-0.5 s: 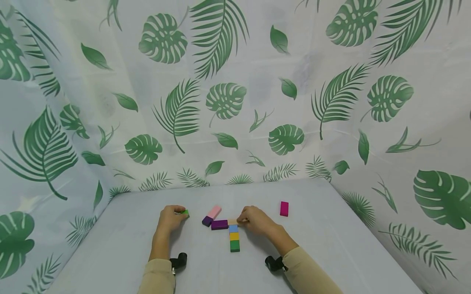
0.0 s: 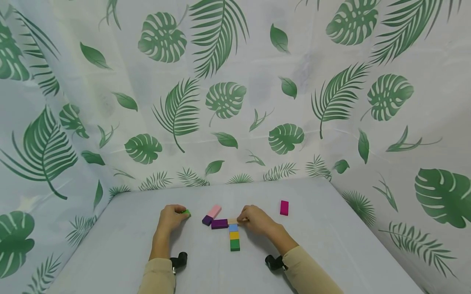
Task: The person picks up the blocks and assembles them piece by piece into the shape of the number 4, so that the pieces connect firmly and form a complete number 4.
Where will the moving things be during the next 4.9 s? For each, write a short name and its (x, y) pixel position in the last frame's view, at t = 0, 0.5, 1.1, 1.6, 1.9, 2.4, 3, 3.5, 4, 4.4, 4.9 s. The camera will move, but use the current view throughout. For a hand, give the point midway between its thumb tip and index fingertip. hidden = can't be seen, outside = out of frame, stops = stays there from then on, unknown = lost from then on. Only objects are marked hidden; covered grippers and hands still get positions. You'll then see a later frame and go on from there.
small light green block: (186, 213) (188, 214) (193, 216) (196, 215) (197, 215) (200, 213) (204, 210) (205, 209) (206, 208) (208, 207) (210, 205)
left hand: (195, 212) (196, 212) (200, 213) (203, 214) (205, 214) (207, 212) (211, 209) (213, 207) (214, 207) (216, 205) (218, 204)

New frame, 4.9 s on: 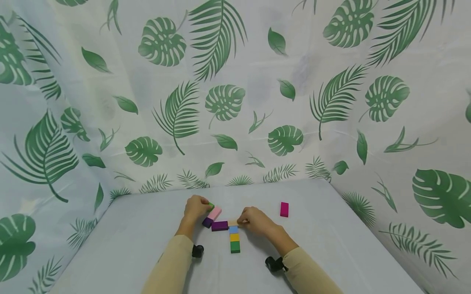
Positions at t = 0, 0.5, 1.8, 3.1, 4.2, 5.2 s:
small light green block: (210, 207) (212, 206) (215, 203) (218, 202) (221, 204) (221, 205)
left hand: (218, 206) (219, 205) (223, 202) (225, 201) (228, 203) (229, 204)

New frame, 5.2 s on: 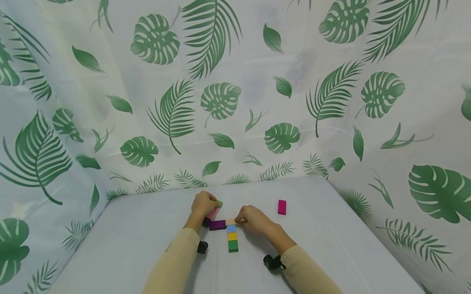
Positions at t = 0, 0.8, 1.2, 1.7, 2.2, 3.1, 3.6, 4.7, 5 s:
left hand: (226, 203) (226, 204) (226, 201) (227, 196) (230, 207) (229, 217) (229, 220) stops

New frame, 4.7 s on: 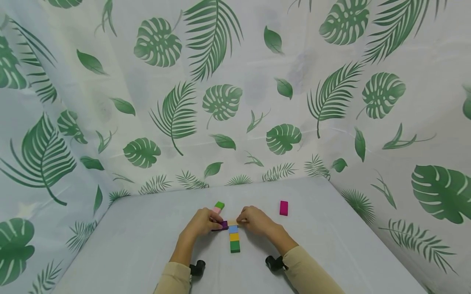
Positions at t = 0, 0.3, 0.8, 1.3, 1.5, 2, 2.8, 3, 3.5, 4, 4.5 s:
magenta block: (283, 208) (283, 208) (283, 208) (283, 208) (283, 208) (283, 208) (283, 208) (283, 208) (283, 207) (280, 208) (271, 210)
right hand: (247, 222) (247, 220) (255, 212) (263, 206) (266, 205) (274, 204) (281, 203) (283, 203) (287, 203) (284, 204) (276, 206)

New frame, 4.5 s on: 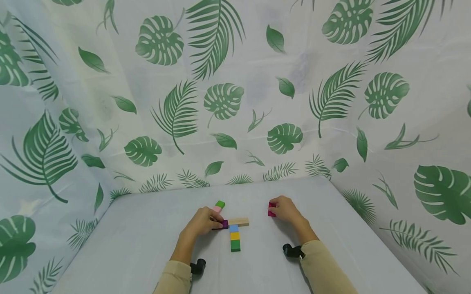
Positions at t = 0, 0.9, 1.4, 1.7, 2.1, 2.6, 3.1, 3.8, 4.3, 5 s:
magenta block: (272, 209) (258, 212) (255, 212) (252, 212) (247, 211) (241, 211) (237, 212) (234, 212) stops
right hand: (277, 205) (264, 208) (261, 209) (257, 208) (252, 208) (247, 206) (243, 208) (240, 209) stops

